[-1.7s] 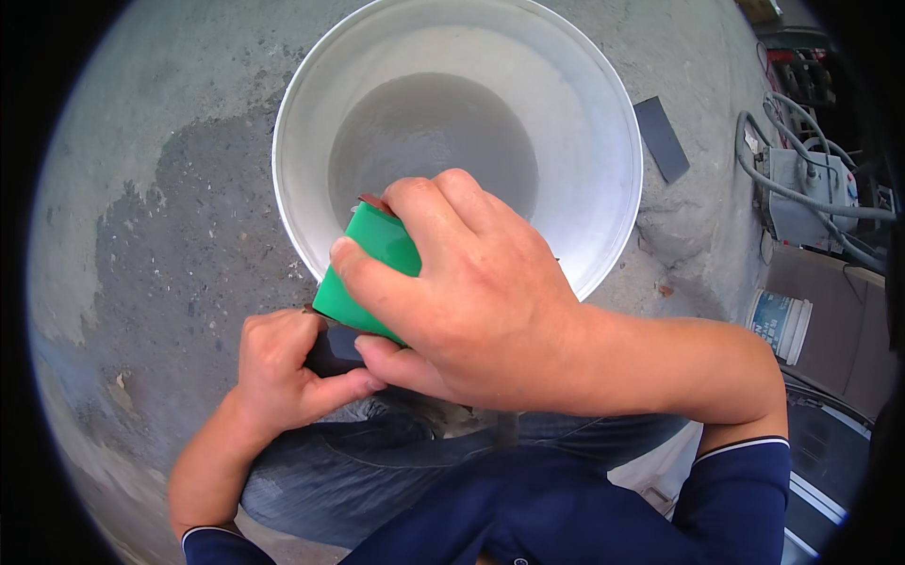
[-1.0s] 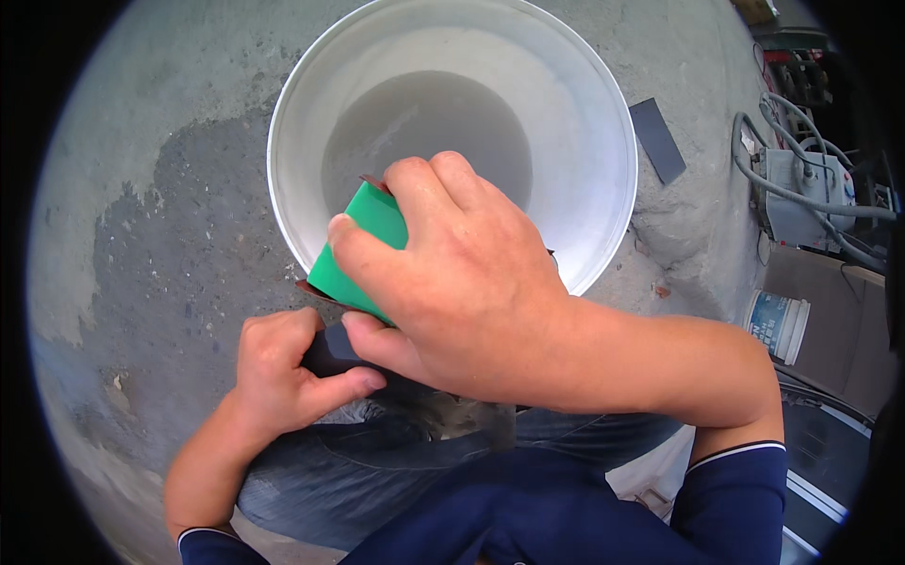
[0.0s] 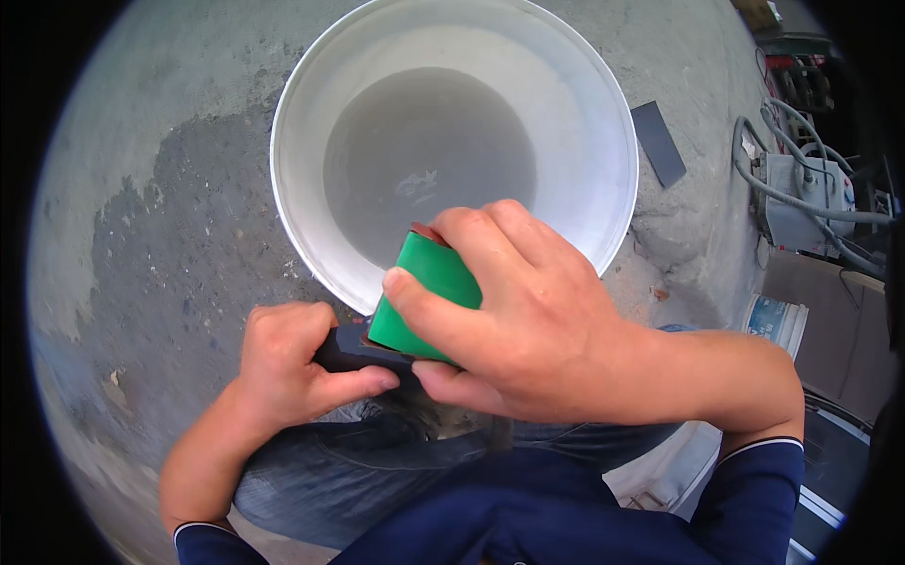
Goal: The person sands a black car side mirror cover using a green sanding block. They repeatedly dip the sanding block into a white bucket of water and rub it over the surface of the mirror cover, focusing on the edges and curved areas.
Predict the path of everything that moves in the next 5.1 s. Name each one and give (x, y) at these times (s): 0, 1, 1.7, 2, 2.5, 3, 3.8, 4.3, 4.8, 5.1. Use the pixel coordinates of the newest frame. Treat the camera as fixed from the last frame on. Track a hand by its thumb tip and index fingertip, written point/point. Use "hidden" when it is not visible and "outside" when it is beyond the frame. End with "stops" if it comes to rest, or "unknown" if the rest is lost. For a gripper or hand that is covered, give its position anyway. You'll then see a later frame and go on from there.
black side mirror cover: (365, 353) (364, 337) (364, 352) (361, 338) (398, 330) (362, 336) (401, 340) (353, 340) (399, 347) (377, 333)
green sanding block with red sandpaper: (427, 297) (397, 272) (383, 291) (388, 273) (479, 325) (389, 259) (485, 300) (384, 276) (473, 322) (448, 316)
right hand: (459, 359)/(426, 291) (440, 339)/(408, 269) (435, 350)/(399, 300) (433, 338)/(402, 287) (481, 365)/(436, 310) (429, 327)/(388, 254) (479, 347)/(438, 277) (434, 331)/(392, 268) (468, 361)/(426, 300) (461, 370)/(406, 306)

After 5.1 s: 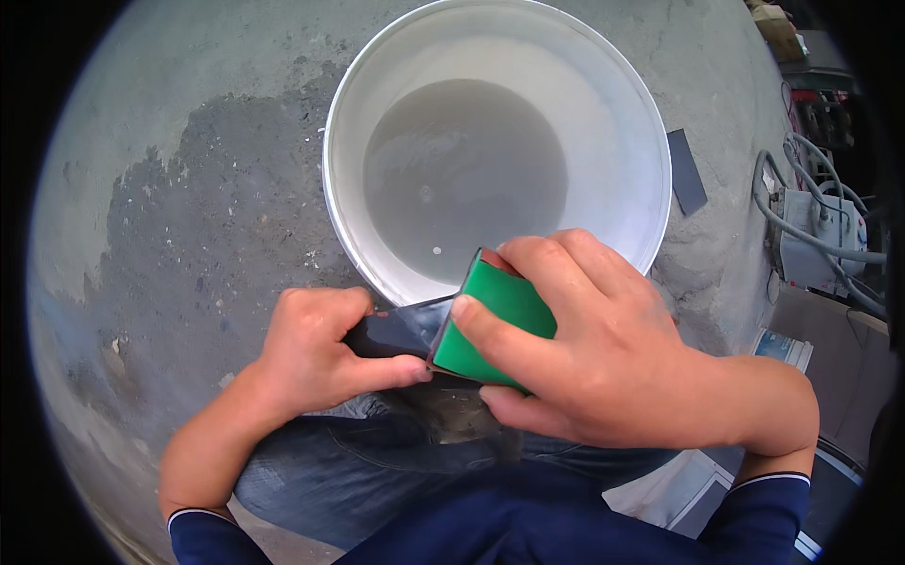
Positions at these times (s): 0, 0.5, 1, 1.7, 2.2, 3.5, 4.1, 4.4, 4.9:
black side mirror cover: (410, 331) (383, 344) (430, 331) (439, 341) (432, 340) (462, 328) (463, 316) (456, 341) (427, 333)
green sanding block with red sandpaper: (493, 319) (425, 287) (519, 310) (540, 309) (519, 305) (503, 173) (566, 267) (550, 261) (548, 269)
left hand: (424, 371)/(352, 342) (431, 369)/(362, 337) (426, 371)/(363, 336) (419, 374)/(361, 336) (420, 373)/(355, 336) (427, 344)/(364, 312) (422, 334)/(367, 294) (412, 312)/(373, 303) (261, 211)/(273, 240)
right hand: (496, 374)/(457, 305) (486, 363)/(442, 287) (508, 357)/(478, 287) (523, 358)/(505, 287) (505, 356)/(486, 285) (554, 221)/(490, 157) (553, 309)/(566, 221) (537, 300)/(554, 216) (539, 311)/(557, 228)

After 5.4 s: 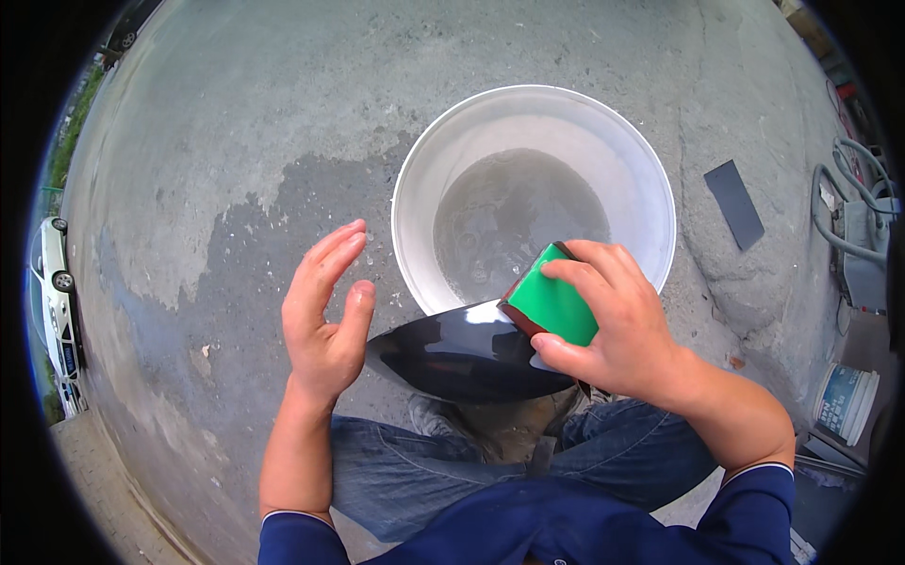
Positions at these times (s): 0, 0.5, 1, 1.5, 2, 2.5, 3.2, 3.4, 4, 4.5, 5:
black side mirror cover: (467, 353) (467, 353) (467, 353) (481, 351) (486, 351) (466, 336) (467, 360) (425, 359) (430, 367) (464, 379) (483, 362)
green sanding block with red sandpaper: (552, 301) (551, 299) (553, 299) (549, 298) (558, 275) (557, 201) (533, 274) (465, 354) (478, 356) (506, 326) (548, 278)
left hand: (360, 292)/(363, 240) (332, 309)/(375, 260) (358, 321)/(381, 288) (459, 368)/(413, 306) (466, 368)/(421, 323) (429, 353)/(395, 333) (439, 397)/(389, 358) (454, 394)/(399, 355) (452, 402)/(395, 365) (454, 405)/(394, 368) (460, 394)/(405, 355)
right hand: (548, 334)/(554, 268) (548, 334)/(553, 266) (548, 334)/(554, 268) (546, 334)/(551, 269) (548, 308)/(561, 240) (552, 172)/(547, 172) (506, 291)/(515, 224) (473, 380)/(460, 321) (483, 370)/(481, 308) (488, 354)/(489, 296) (526, 278)/(536, 221)

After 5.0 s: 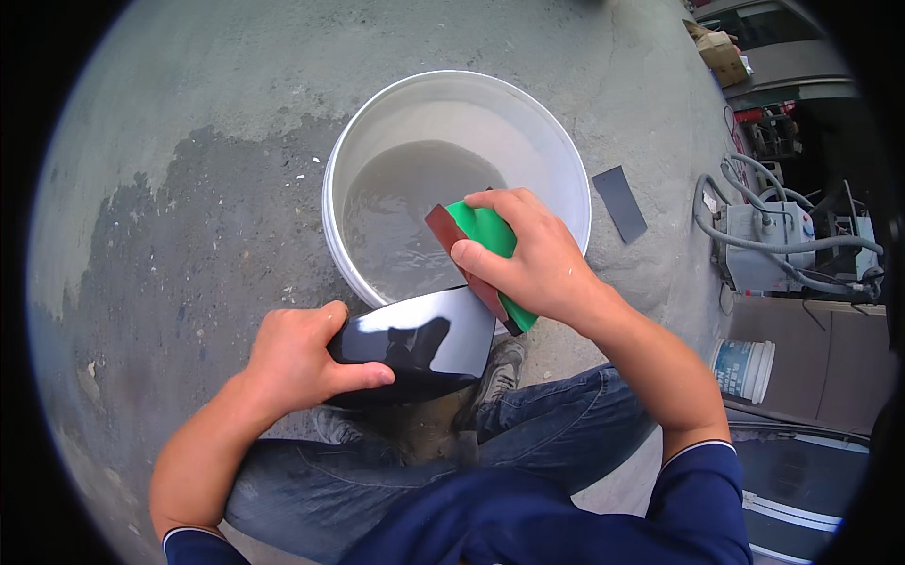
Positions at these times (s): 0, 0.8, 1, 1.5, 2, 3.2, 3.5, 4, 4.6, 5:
black side mirror cover: (414, 346) (422, 332) (421, 331) (410, 349) (477, 404) stops
green sanding block with red sandpaper: (482, 254) (424, 169) (432, 185) (473, 170) (484, 166) (472, 222) (468, 221) (468, 224) (464, 283) (444, 301)
left hand: (393, 384)/(324, 347) (398, 369)/(333, 329) (397, 367)/(334, 328) (377, 361)/(347, 301) (407, 306)/(370, 255) (448, 278)/(376, 180) (428, 282)/(380, 181) (422, 282)/(377, 182) (462, 329)/(365, 189) (448, 323)/(363, 200)
right hand: (463, 254)/(470, 200) (438, 176)/(444, 113) (447, 203)/(440, 141) (504, 210)/(523, 126) (487, 254)/(550, 132) (528, 229)/(498, 183) (545, 201)/(500, 185) (542, 199)/(494, 189) (527, 338)/(463, 275) (472, 353)/(427, 248)

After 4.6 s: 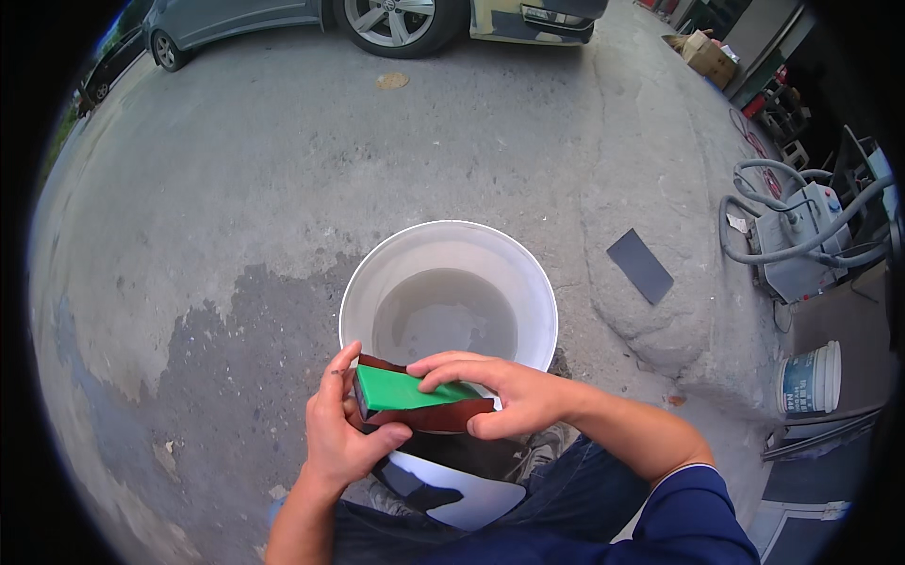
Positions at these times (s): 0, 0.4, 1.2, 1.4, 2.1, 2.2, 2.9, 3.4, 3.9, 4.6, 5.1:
black side mirror cover: (438, 489) (438, 489) (438, 489) (438, 489) (438, 489) (438, 489) (299, 342) (293, 304) (291, 310) (293, 297) (298, 301)
green sanding block with red sandpaper: (421, 397) (411, 409) (446, 332) (439, 321) (405, 386) (410, 384) (387, 379) (373, 355) (342, 277) (365, 301) (373, 308)
left hand: (414, 428)/(355, 340) (412, 424)/(357, 346) (332, 322)/(325, 352) (331, 323)/(325, 351) (333, 437)/(359, 453) (344, 432)/(386, 435) (319, 340)/(321, 330) (318, 310)/(323, 308) (315, 307)/(326, 306) stops
right hand: (474, 431)/(422, 391) (421, 443)/(401, 374) (456, 351)/(437, 316) (443, 355)/(420, 298) (416, 419)/(396, 364) (416, 418)/(400, 361) (379, 409)/(383, 345) (360, 374)/(357, 317) (341, 314)/(338, 258) (373, 350)/(351, 300) (384, 348)/(354, 301)

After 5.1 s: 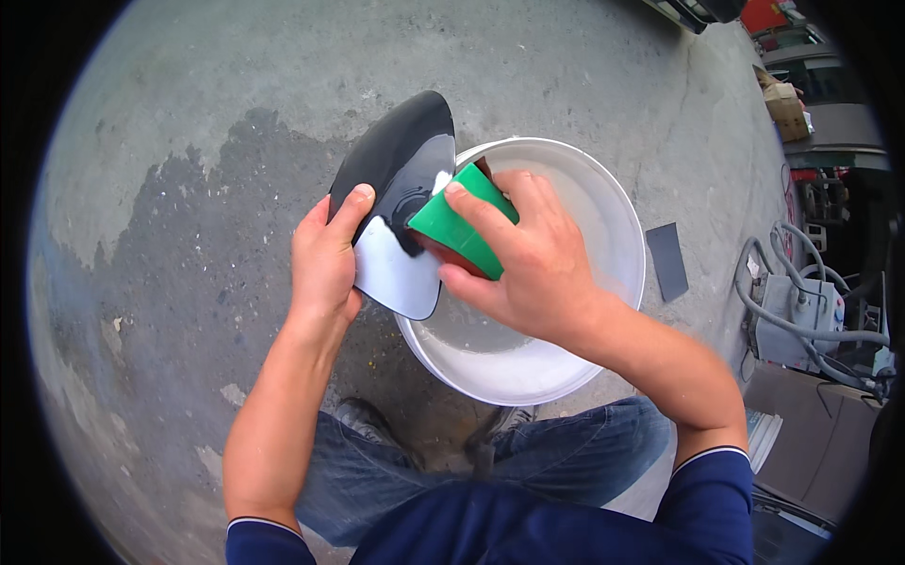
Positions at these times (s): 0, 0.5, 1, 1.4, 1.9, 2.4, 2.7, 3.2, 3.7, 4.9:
black side mirror cover: (396, 202) (391, 209) (396, 203) (391, 201) (388, 199) (391, 198) (387, 203) (393, 199) (390, 201) (341, 252)
green sanding block with red sandpaper: (464, 226) (463, 259) (461, 287) (479, 227) (478, 221) (480, 215) (475, 208) (477, 225) (482, 203) (423, 218)
right hand: (455, 282)/(443, 209) (457, 308)/(443, 239) (464, 315)/(451, 248) (472, 305)/(452, 235) (470, 298)/(448, 238) (474, 293)/(450, 225) (472, 271)/(451, 201) (476, 290)/(459, 222) (466, 280)/(452, 214) (403, 243)/(405, 168)

